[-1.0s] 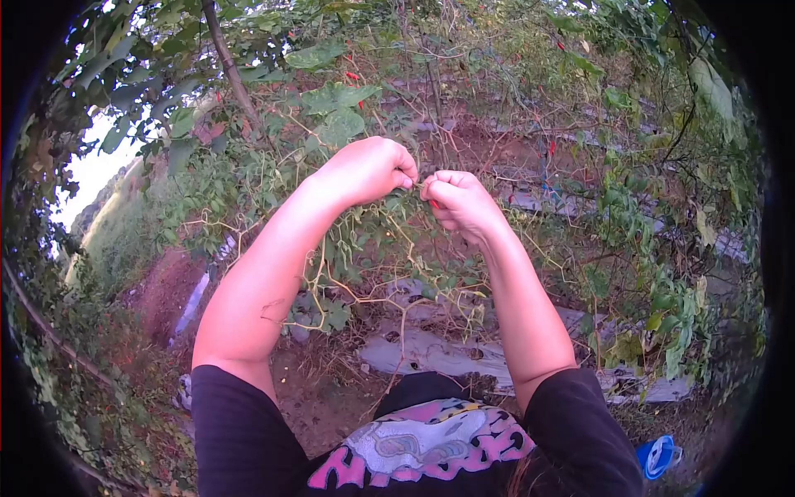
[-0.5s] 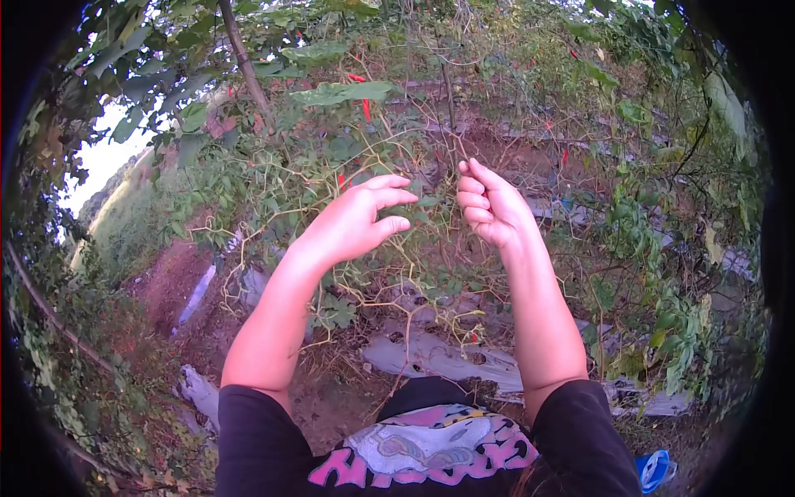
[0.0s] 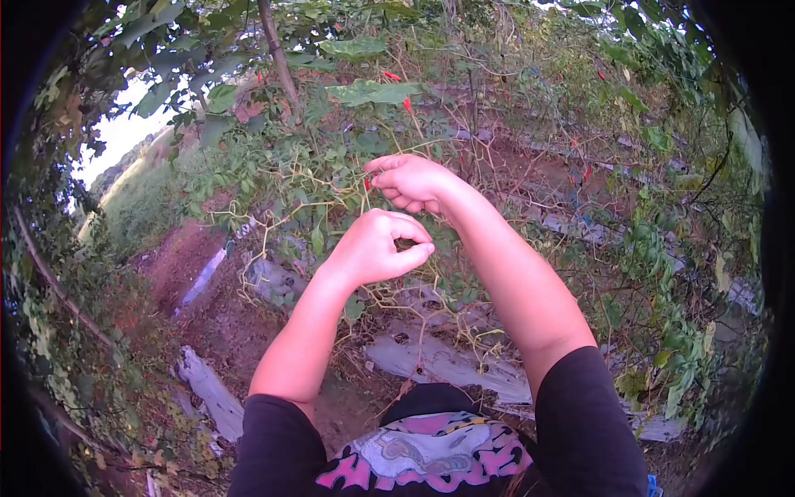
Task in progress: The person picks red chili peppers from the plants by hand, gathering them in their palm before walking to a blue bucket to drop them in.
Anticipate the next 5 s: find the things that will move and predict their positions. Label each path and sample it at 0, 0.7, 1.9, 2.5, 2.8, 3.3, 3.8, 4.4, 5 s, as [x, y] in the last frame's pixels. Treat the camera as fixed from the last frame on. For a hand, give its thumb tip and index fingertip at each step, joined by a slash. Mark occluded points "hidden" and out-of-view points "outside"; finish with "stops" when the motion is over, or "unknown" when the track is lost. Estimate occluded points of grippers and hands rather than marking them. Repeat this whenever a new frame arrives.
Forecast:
handful of red chili peppers: hidden [433, 212] hidden [429, 126] [432, 181] [493, 230] [475, 249] [518, 271] [483, 292]
long red chili pepper: [407, 104] hidden hidden [420, 136] [428, 189] [485, 246] hidden hidden hidden
left hand: [422, 252]/[423, 247] [397, 185]/[401, 177] [384, 232]/[363, 206] [375, 175]/[369, 144] [400, 95]/[400, 102] [446, 188]/[447, 181] [433, 212]/[435, 206] [388, 189]/[392, 187] [344, 215]/[334, 195]
right hand: [378, 185]/[370, 178] [427, 195]/[422, 212] [384, 88]/[390, 92] [409, 106]/[406, 122] [415, 153]/[417, 174] [483, 204]/[486, 228] [472, 205]/[455, 236] [510, 234]/[503, 257] [475, 260]/[481, 280]

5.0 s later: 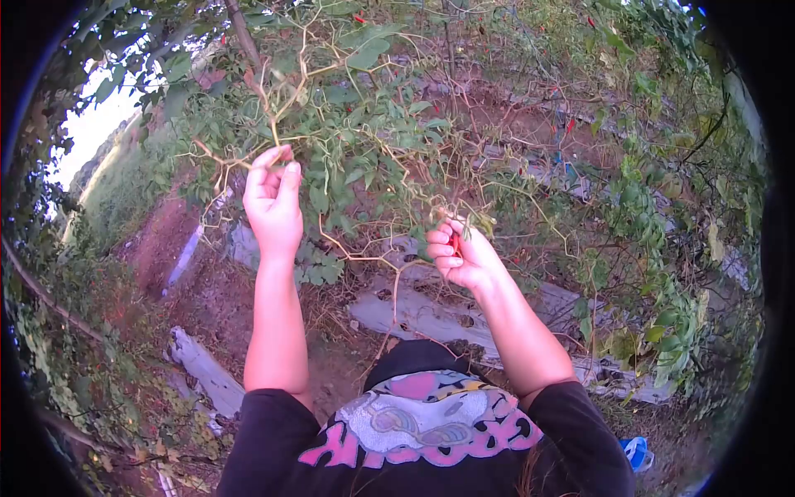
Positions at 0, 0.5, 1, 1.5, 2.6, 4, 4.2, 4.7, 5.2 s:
handful of red chili peppers: [456, 244] hidden hidden hidden [599, 136] [533, 263] [532, 265] [529, 269] [521, 256]
left hand: [295, 167]/[284, 148] [294, 308]/[292, 304] [335, 325]/[335, 322] [348, 326]/[348, 323] [368, 332]/[369, 328] [348, 353]/[348, 351] [352, 356]/[351, 353] [357, 342]/[357, 339] [356, 333]/[356, 330]
right hand: [445, 208]/[453, 230] [572, 150]/[563, 159] [578, 108]/[582, 111] [582, 106]/[580, 108] [602, 120]/[593, 119] [534, 252]/[530, 254] [523, 259]/[520, 259] [528, 253]/[526, 258] [517, 245]/[514, 238]

